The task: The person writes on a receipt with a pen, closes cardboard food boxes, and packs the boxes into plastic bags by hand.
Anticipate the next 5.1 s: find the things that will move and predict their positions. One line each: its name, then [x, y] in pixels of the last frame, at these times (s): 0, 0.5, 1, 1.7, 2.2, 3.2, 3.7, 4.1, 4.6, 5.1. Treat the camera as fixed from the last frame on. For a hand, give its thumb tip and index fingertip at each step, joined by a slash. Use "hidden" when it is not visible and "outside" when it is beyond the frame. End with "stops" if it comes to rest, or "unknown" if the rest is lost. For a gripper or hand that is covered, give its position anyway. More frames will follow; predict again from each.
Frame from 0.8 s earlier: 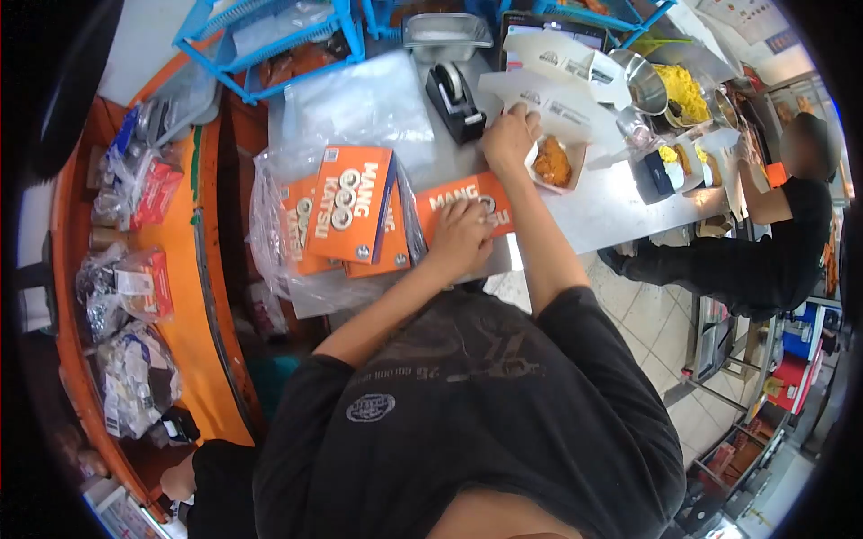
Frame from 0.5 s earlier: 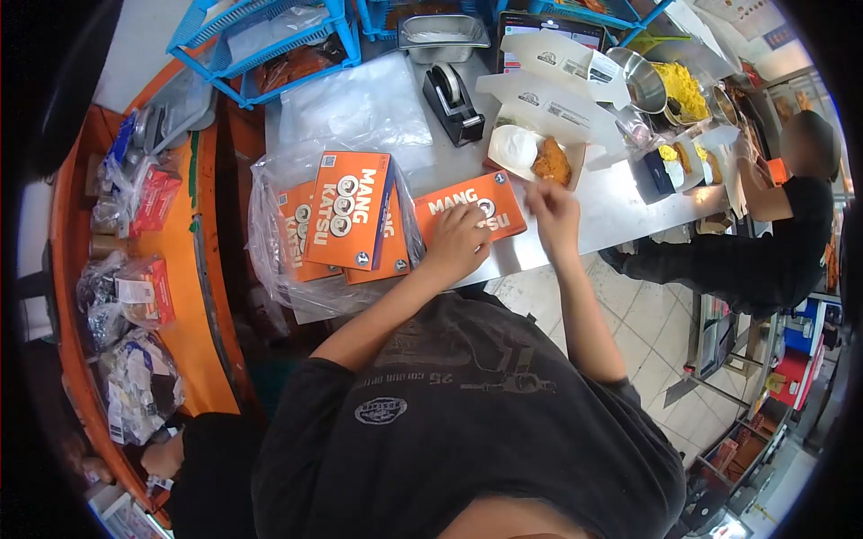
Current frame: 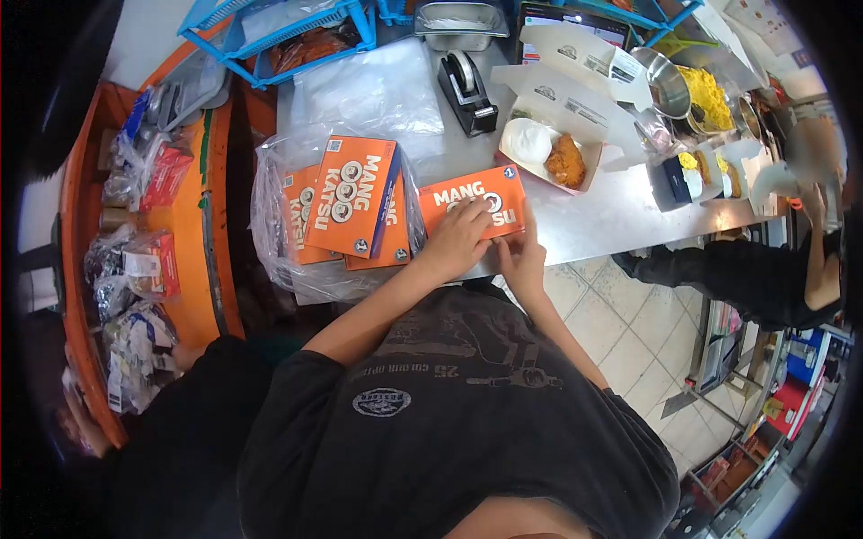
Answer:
orange Mang Katsu food box: [472, 205] [467, 211] [456, 224] [354, 199] stops
orange Mang Katsu food box: [682, 178] [682, 178] [682, 178] [682, 178] [700, 177] [528, 222] [514, 225] [514, 229] [516, 232] [511, 223]
orange Mang Katsu food box: [352, 195] [355, 191] [361, 192] [375, 248] hidden hidden hidden hidden hidden hidden
left hand: [488, 242]/[493, 224] [346, 210]/[309, 180] [386, 226]/[326, 180] [315, 226]/[281, 199] [458, 169]/[456, 157] [505, 150]/[514, 143] [497, 176]/[500, 170] [492, 201]/[492, 194] [479, 226]/[456, 228] [472, 251]/[484, 230]
right hand: [500, 241]/[530, 200] [470, 244]/[427, 191] [443, 238]/[434, 129] [346, 160]/[383, 126] [667, 193]/[676, 189] [594, 179]/[588, 157] [578, 204]/[570, 186] [573, 217]/[565, 199] [554, 238]/[569, 227] [549, 248]/[562, 210]

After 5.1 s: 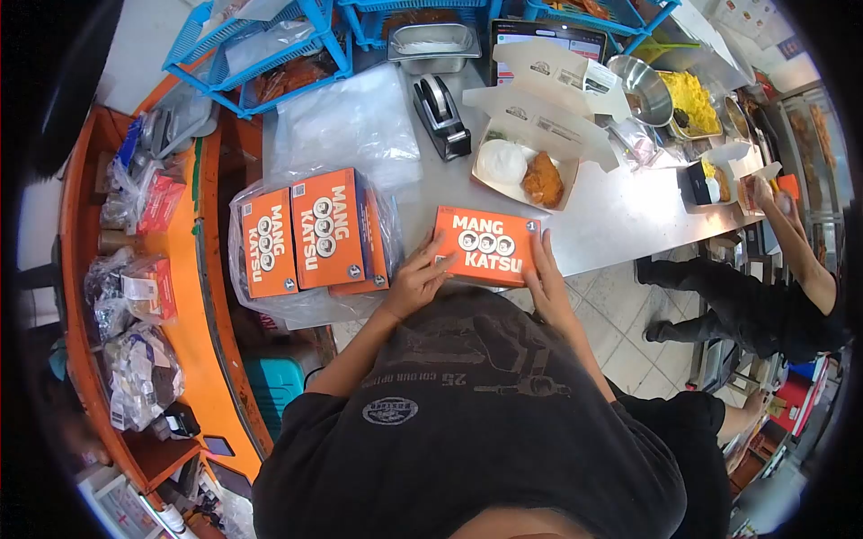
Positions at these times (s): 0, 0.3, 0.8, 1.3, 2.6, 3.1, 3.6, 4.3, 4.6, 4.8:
orange Mang Katsu food box: [485, 247] [484, 242] [475, 238] [459, 236] [464, 238] [361, 228] [254, 242] stops
open food box with rice, egg and katsu: [709, 185] [709, 185] [709, 185] [709, 185] [709, 185] [709, 185] [709, 185] [707, 181] [691, 186] [654, 194]
left hand: [449, 276]/[458, 256] [449, 277]/[455, 256] [476, 276]/[485, 257] [477, 271]/[479, 257] [464, 269]/[467, 249] [248, 267]/[248, 258] [249, 250]/[239, 218] [350, 243]/[333, 211] [395, 220]/[391, 190] [475, 220]/[481, 200]
right hand: [524, 269]/[537, 231] [524, 279]/[529, 246] [474, 150]/[476, 149] [456, 151]/[462, 150] [480, 278]/[481, 229] [388, 274]/[356, 180] [309, 277]/[296, 254] [691, 163]/[713, 173] [668, 171]/[677, 178] [625, 182]/[648, 191]

